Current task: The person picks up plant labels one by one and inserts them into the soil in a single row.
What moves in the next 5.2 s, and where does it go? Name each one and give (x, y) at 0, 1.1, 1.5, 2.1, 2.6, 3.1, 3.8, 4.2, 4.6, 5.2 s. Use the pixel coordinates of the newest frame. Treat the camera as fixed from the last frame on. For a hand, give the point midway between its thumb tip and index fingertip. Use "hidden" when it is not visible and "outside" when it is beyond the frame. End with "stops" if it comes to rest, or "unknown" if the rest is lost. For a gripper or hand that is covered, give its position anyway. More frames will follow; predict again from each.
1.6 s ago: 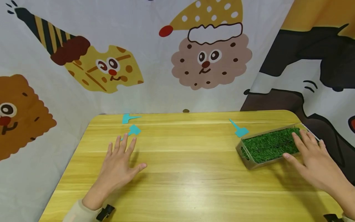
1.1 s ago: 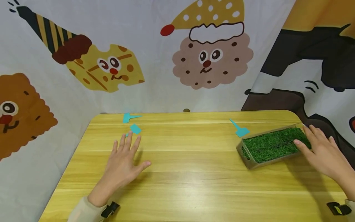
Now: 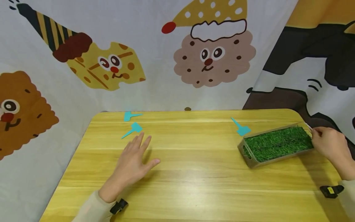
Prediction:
clear tray of artificial grass: (277, 145) (266, 144) (259, 146) (247, 148) (240, 150) (231, 153) (218, 155) (210, 156) (204, 159) (198, 162)
left hand: (155, 148) (188, 147) (196, 149) (205, 149) (202, 155) (194, 156) (180, 157) (171, 157) (164, 160) (159, 163)
right hand: (319, 134) (306, 133) (296, 136) (284, 140) (275, 144) (267, 147) (254, 151) (246, 153) (240, 155) (235, 159)

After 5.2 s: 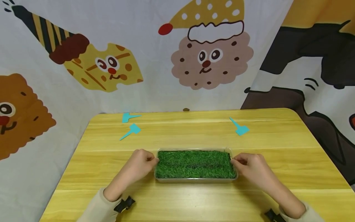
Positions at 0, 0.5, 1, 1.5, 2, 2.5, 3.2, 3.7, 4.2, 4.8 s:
clear tray of artificial grass: (195, 165) (194, 168) (196, 171) (198, 171) stops
right hand: (233, 163) (232, 166) (234, 168) (236, 169) (245, 151) (254, 127) (252, 120) (246, 121) (243, 129) (242, 132)

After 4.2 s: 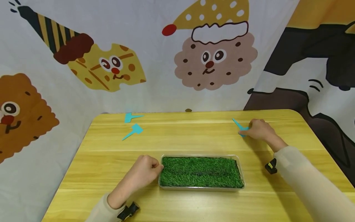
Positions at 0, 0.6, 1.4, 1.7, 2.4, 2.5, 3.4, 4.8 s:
teal T-shaped plant label: (243, 129) (243, 129) (244, 128) (248, 125) (258, 120) (259, 120) (262, 120) (238, 148)
right hand: (245, 131) (245, 134) (249, 125) (253, 122) (264, 118) (264, 119) (271, 122) (248, 149)

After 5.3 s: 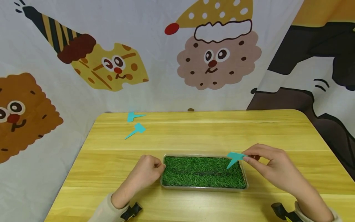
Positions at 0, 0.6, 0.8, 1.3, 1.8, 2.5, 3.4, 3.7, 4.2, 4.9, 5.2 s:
teal T-shaped plant label: (235, 158) (231, 163) (230, 163) (229, 166) stops
right hand: (245, 160) (241, 164) (240, 165) (237, 168) (235, 171) (236, 169) (245, 171) (245, 172) (246, 173) (244, 172) (243, 171)

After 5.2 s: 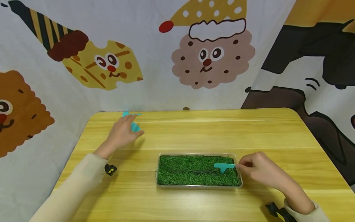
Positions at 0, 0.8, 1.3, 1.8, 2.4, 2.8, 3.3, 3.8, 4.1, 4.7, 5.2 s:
teal T-shaped plant label: (135, 128) (136, 127) (137, 127) (135, 131) (136, 130) (135, 130) (133, 125) (133, 116) (134, 115) (143, 118) (149, 122)
left hand: (140, 123) (138, 130) (138, 127) (137, 128) (135, 130) (135, 129) (133, 124) (131, 114) (132, 113) (141, 116) (146, 122)

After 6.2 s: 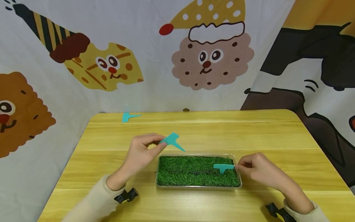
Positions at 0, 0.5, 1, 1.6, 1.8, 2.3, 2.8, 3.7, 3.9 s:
teal T-shaped plant label: (172, 140) (182, 152) (186, 158) (190, 162) (190, 163) (193, 165) (195, 167) stops
left hand: (168, 144) (179, 154) (183, 160) (187, 163) (187, 164) (190, 166) (193, 168) stops

